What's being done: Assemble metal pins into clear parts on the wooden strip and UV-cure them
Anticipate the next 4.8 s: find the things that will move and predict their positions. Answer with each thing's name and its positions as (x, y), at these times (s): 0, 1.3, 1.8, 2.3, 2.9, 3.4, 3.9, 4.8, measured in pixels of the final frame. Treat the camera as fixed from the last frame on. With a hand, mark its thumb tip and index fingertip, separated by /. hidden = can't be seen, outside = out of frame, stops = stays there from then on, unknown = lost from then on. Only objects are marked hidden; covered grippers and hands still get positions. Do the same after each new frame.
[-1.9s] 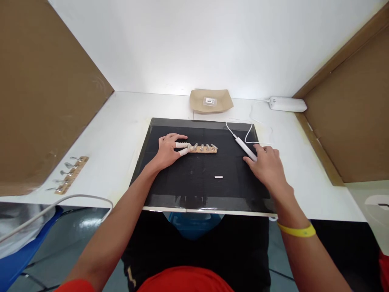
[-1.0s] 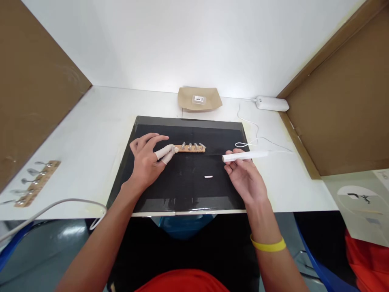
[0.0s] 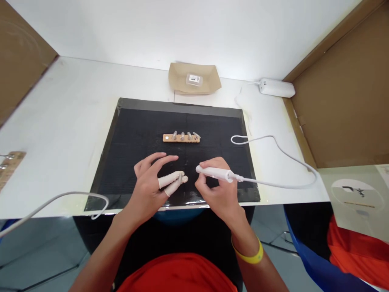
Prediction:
white UV curing pen: (216, 173) (226, 175) (220, 175) (211, 181) (202, 178) (202, 173) (202, 171) (200, 170)
thin white power cable: (272, 136) (239, 147) (248, 150) (245, 147) (241, 145) (238, 145) (237, 144) (235, 143)
clear nail tip: (182, 175) (193, 176) (186, 176) (221, 195) (217, 187) (217, 181) (219, 177) (218, 176)
small metal pin stand: (181, 178) (192, 180) (185, 180) (219, 198) hidden hidden hidden hidden
left hand: (180, 175)/(183, 174) (190, 176)/(194, 177) (188, 180)/(192, 176) (223, 206)/(228, 203) (221, 199)/(217, 193) (221, 191)/(218, 188) (223, 187)/(219, 184) (219, 184)/(217, 181)
right hand: (203, 173)/(199, 169) (209, 177)/(213, 173) (201, 178)/(203, 173) (195, 190)/(188, 185) (219, 172)/(216, 165) (220, 167)/(219, 166) (222, 162)/(221, 162) (220, 159)/(219, 164)

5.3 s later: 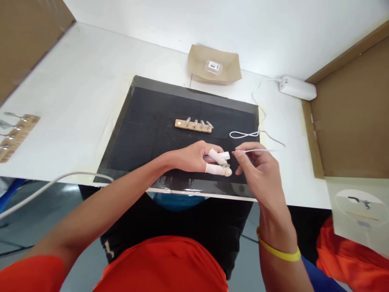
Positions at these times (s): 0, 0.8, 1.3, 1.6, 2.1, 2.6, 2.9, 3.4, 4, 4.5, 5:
clear nail tip: (227, 166) (225, 171) (226, 169) (226, 170) (226, 172) (226, 171) (228, 171) (226, 179) (228, 179) (228, 177) (223, 184)
left hand: (230, 177)/(224, 174) (229, 181)/(224, 180) (230, 179)/(216, 176) (230, 181)/(221, 178) (228, 182)/(224, 180) (230, 182)/(219, 178) (229, 183)/(223, 179) (229, 191)/(222, 187) (230, 191)/(222, 187) (230, 189)/(223, 186) (220, 193)/(227, 196)
right hand: (236, 150)/(237, 153) (229, 157)/(231, 158) (228, 155)/(230, 154) (229, 154)/(231, 154) (230, 156)/(232, 156) (226, 158)/(228, 157) (224, 157)/(228, 157) (220, 159)/(226, 159) (219, 157)/(224, 160) (220, 155)/(223, 158) (229, 158)/(230, 156)

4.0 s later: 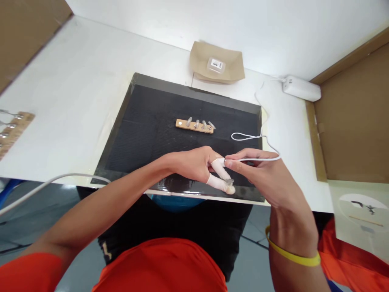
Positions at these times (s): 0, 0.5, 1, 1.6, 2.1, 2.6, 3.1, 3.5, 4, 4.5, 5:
white UV curing pen: (211, 165) (212, 165) (216, 163) (232, 159) (229, 164) (239, 168) (238, 171) (265, 171) (262, 172) stops
thin white power cable: (254, 138) (254, 138) (255, 136) (264, 141) (263, 144) (266, 150) (270, 152) (271, 161) (268, 160) (274, 161) (278, 160)
clear nail tip: (230, 182) (230, 180) (225, 187) (223, 178) (227, 181) (226, 122) (245, 138) (222, 156) stops
small metal pin stand: hidden hidden (223, 190) (221, 180) (226, 182) (224, 124) (243, 140) (205, 150) (191, 149) hidden hidden
left hand: (233, 195)/(224, 190) (233, 193)/(225, 189) (223, 198)/(230, 201) (222, 191)/(225, 188) (228, 195)/(233, 190) (237, 125)/(234, 125) (251, 143)/(244, 138) (207, 149)/(206, 148) (193, 153)/(191, 144) (220, 155)/(208, 148) (225, 158)/(216, 157)
right hand: (222, 160)/(226, 162) (223, 157)/(226, 160) (232, 161)/(233, 158) (254, 153)/(253, 148) (232, 163)/(235, 156) (247, 165)/(251, 161) (229, 168)/(233, 163) (262, 169)/(266, 164) (250, 169)/(262, 162) stops

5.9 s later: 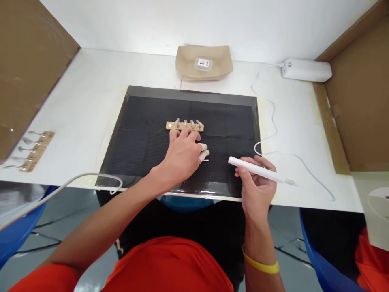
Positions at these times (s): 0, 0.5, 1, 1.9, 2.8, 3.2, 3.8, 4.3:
white UV curing pen: (254, 169) (252, 169) (252, 169) (248, 170) (248, 171) stops
thin white power cable: (270, 152) (270, 153) (269, 154) (265, 159) stops
clear nail tip: hidden hidden (208, 150) (179, 151) (183, 150) (179, 154) (176, 150) (173, 146)
small metal pin stand: hidden hidden hidden (180, 153) (181, 151) (179, 155) (175, 151) (173, 147)
left hand: (204, 149)/(201, 155) (204, 144)/(201, 144) (194, 147)/(200, 148) (179, 146)/(179, 151) (186, 148)/(180, 148) (181, 152)/(177, 153) (180, 147)/(175, 149) (176, 142)/(172, 144)
right hand: (238, 165)/(255, 157) (238, 165)/(253, 158) (238, 166)/(253, 158) (232, 166)/(249, 158) (231, 167)/(246, 158) stops

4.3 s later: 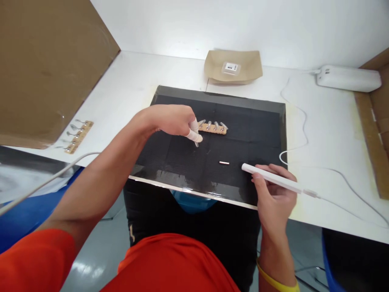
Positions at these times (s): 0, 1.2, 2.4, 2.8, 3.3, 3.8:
clear nail tip: (196, 144) (207, 161) (209, 160) (206, 161) stops
small metal pin stand: (196, 145) (204, 161) (212, 160) (206, 163) stops
left hand: (201, 140)/(195, 142) (204, 157)/(198, 160) (193, 174)/(197, 178) (195, 172)/(194, 174) (210, 161)/(206, 160) (211, 162)/(211, 161)

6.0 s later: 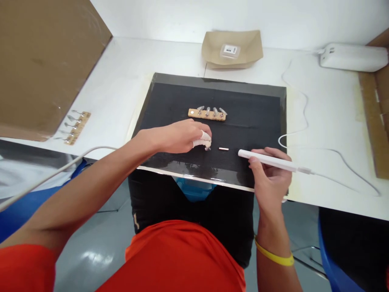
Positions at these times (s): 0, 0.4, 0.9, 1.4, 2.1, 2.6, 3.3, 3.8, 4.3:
left hand: (198, 140)/(206, 147) (211, 141)/(208, 148) (215, 165)/(205, 138) (217, 155)/(206, 143) (214, 151)/(210, 145) (210, 152)/(211, 145) (215, 153)/(214, 143) (213, 151)/(210, 141) (214, 150)/(209, 142)
right hand: (249, 157)/(266, 149) (255, 157)/(271, 150) (258, 157)/(275, 151) (255, 156)/(272, 149) (253, 155)/(270, 148) stops

